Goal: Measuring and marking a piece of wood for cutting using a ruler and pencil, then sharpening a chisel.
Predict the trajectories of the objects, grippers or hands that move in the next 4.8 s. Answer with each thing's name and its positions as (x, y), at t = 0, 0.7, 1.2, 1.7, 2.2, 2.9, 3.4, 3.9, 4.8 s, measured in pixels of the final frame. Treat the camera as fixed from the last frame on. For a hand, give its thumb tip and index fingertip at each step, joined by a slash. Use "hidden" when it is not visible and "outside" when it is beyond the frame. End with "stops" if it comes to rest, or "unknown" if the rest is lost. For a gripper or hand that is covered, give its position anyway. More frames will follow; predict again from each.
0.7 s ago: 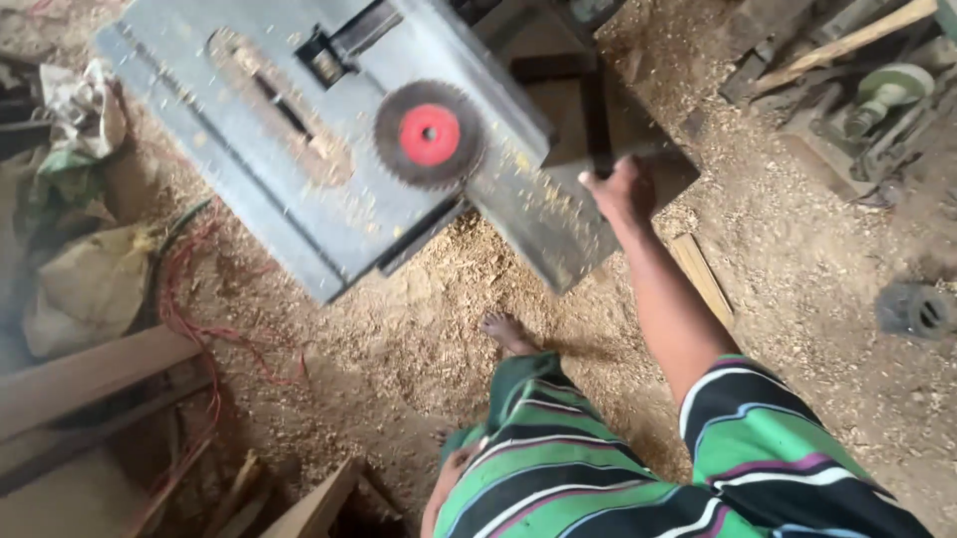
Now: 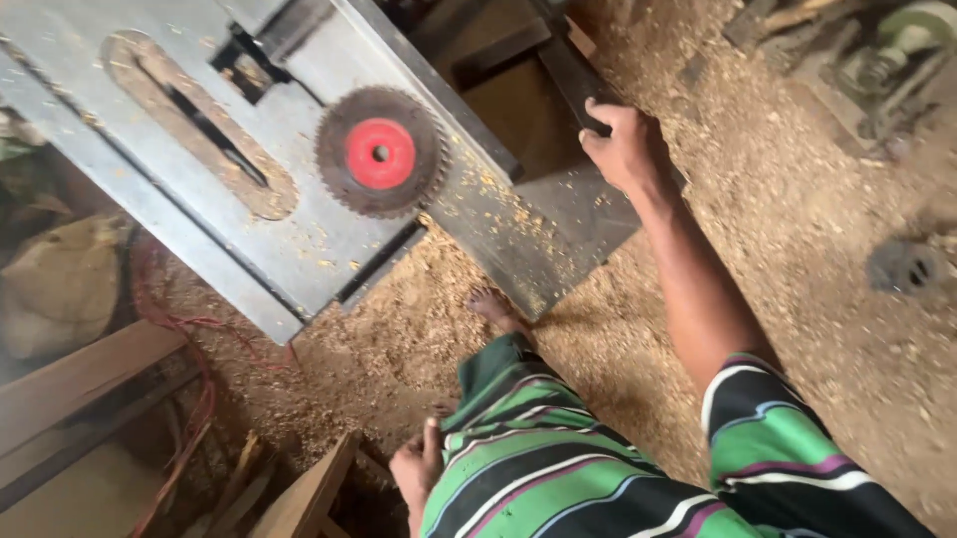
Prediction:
metal try square: (568, 72) (540, 256) (582, 254) (584, 425) outside outside outside outside outside
left hand: (434, 421)/(437, 446) (449, 435)/(449, 455) (459, 512)/(459, 526) outside outside outside outside outside outside
right hand: (589, 138)/(598, 103) (596, 312)/(588, 280) (648, 308)/(634, 273) (638, 462)/(633, 420) outside outside unknown

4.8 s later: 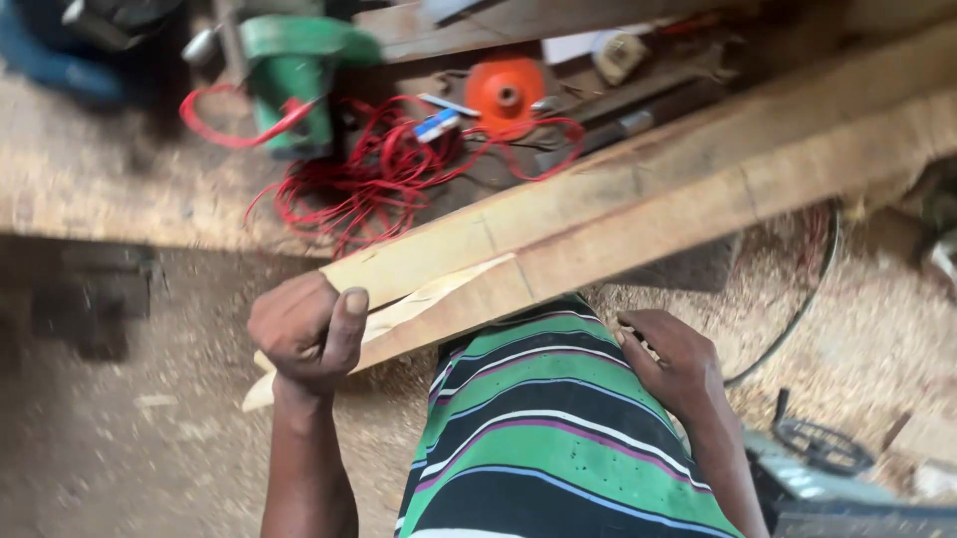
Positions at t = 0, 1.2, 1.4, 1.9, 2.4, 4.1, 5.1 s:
circular saw blade with red center: hidden outside outside outside (715, 232) hidden hidden
left hand: (361, 285)/(330, 326) (618, 310)/(623, 310) (707, 396)/(707, 399) (810, 466)/(828, 457) (652, 216)/(637, 205) (914, 294)/(923, 273) outside
right hand: (624, 337)/(626, 314) outside outside outside (793, 355)/(803, 321) (765, 529)/(720, 537) outside

